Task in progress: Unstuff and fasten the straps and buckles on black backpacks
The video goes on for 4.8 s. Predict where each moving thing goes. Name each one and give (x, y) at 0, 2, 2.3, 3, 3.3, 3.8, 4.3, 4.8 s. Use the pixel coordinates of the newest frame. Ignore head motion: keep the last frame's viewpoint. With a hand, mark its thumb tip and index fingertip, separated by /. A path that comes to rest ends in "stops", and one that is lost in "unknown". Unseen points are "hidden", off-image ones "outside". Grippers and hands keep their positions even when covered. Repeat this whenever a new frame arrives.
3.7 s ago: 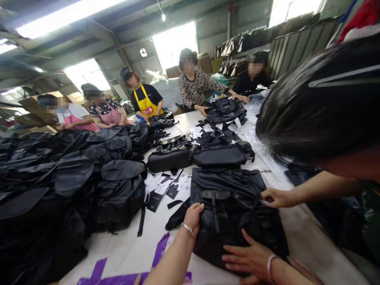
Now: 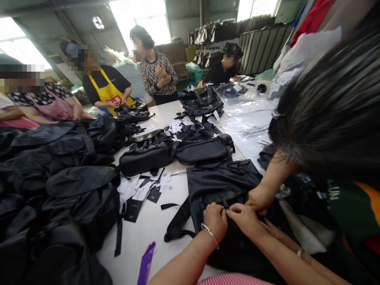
black backpack with buckled front pockets: (232, 215) (234, 215) (238, 216) (241, 219) (241, 219) (240, 222) (238, 218) (239, 221)
left hand: (224, 211)/(225, 214) (235, 228)/(232, 218) (237, 263)/(246, 241) (237, 227)/(234, 224) (243, 230)/(247, 232) (246, 228)/(246, 233) (215, 158)/(213, 166) (219, 171)/(213, 161)
right hand: (227, 211)/(231, 214) (276, 246)/(268, 241) (263, 253)/(260, 259) (254, 244)/(251, 247) (258, 254)/(255, 259) (254, 256)/(255, 266) (256, 248)/(253, 249) (281, 182)/(272, 182)

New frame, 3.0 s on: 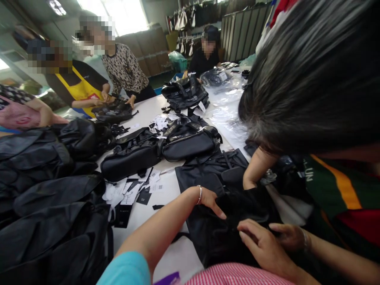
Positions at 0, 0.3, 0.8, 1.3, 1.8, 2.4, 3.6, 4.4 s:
crumpled white stuffing paper: hidden hidden hidden (209, 163) (211, 168) (218, 217) (205, 204) (191, 198)
left hand: (224, 220)/(222, 216) (230, 222)/(235, 222) (232, 220)/(234, 223) (199, 152)/(198, 161) (204, 165)/(199, 156) (221, 203)/(210, 179) (209, 237)/(202, 216) (139, 226)/(140, 228)
right hand: (241, 233)/(239, 236) (245, 242)/(243, 246) (241, 244)/(243, 253) (244, 236)/(240, 237) (263, 169)/(254, 171) (217, 189)/(216, 174) (199, 208)/(196, 199) (217, 177)/(215, 173)

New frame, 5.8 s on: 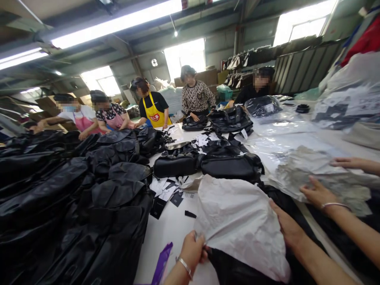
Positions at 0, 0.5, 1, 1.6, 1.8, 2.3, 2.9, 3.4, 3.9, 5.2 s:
crumpled white stuffing paper: (239, 222) (247, 215) (227, 214) (226, 238) (227, 235) (225, 238) (230, 236) (223, 236) (226, 246) hidden
left hand: (206, 232)/(204, 237) (193, 198)/(190, 192) (197, 193)/(200, 192) (234, 252)/(230, 259) (214, 249)/(215, 252) (208, 206)/(203, 208) (207, 208)/(205, 211) (203, 204)/(199, 209) (222, 224)/(217, 216) unknown
right hand: (261, 204)/(252, 207) (271, 214)/(275, 222) (254, 218)/(250, 213) (231, 224)/(230, 229) (241, 213)/(240, 224) (235, 223)/(237, 234) (239, 206)/(237, 215) (232, 223)/(230, 223) (232, 223)/(225, 224) unknown

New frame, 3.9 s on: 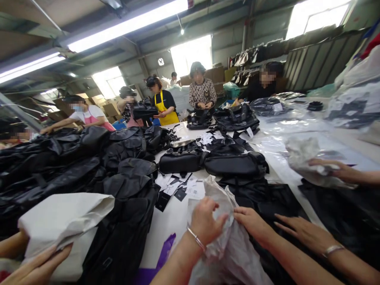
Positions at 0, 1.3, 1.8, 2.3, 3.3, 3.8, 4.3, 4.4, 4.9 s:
crumpled white stuffing paper: (226, 236) hidden (224, 235) (222, 233) (219, 228) (210, 221) (197, 232) (198, 231) (202, 222)

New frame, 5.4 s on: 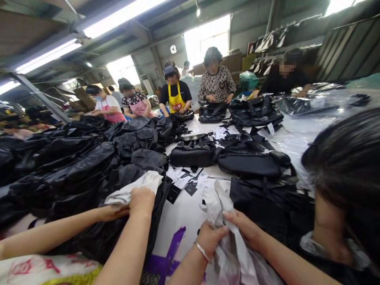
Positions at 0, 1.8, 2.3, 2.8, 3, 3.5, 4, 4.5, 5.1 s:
black backpack with buckled front pockets: (273, 230) (291, 256) (292, 237) (289, 234) (298, 240) (285, 229) (275, 231) (268, 217) (270, 218)
crumpled white stuffing paper: (229, 234) (274, 176) (263, 188) (253, 199) (261, 199) (251, 195) (262, 200) (254, 199) hidden
left hand: (230, 228)/(227, 217) (276, 239)/(264, 232) (290, 252)/(288, 235) (285, 243)/(282, 235) (286, 245)/(279, 237) (259, 224)/(254, 220) (259, 217)/(257, 219) (255, 212)/(252, 212) (259, 215)/(257, 214)
right hand: (225, 213)/(218, 210) (273, 194)/(275, 193) unknown

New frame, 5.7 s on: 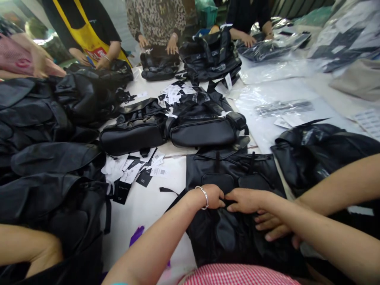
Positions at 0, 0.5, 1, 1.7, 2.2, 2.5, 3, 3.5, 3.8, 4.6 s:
black backpack with buckled front pockets: (239, 212) (241, 212) (238, 213) (239, 215) (240, 214) (241, 219) (242, 216) (244, 215) (244, 215) (245, 222)
left hand: (225, 206)/(223, 202) (198, 206)/(190, 207) (186, 213)/(184, 214) (210, 221)/(205, 215) (237, 246)/(233, 220) (236, 251)/(233, 227) (241, 245)/(235, 225) (237, 237)/(230, 227) (242, 232)/(230, 226) (243, 243)/(234, 230)
right hand: (228, 208)/(224, 202) (229, 207)/(223, 197) (238, 212)/(238, 203) (244, 219)/(240, 214) (235, 204)/(228, 200) (218, 159)/(214, 164) (237, 211)/(233, 192) (238, 212)/(235, 208) (238, 218)/(240, 219) (235, 208)/(239, 212)

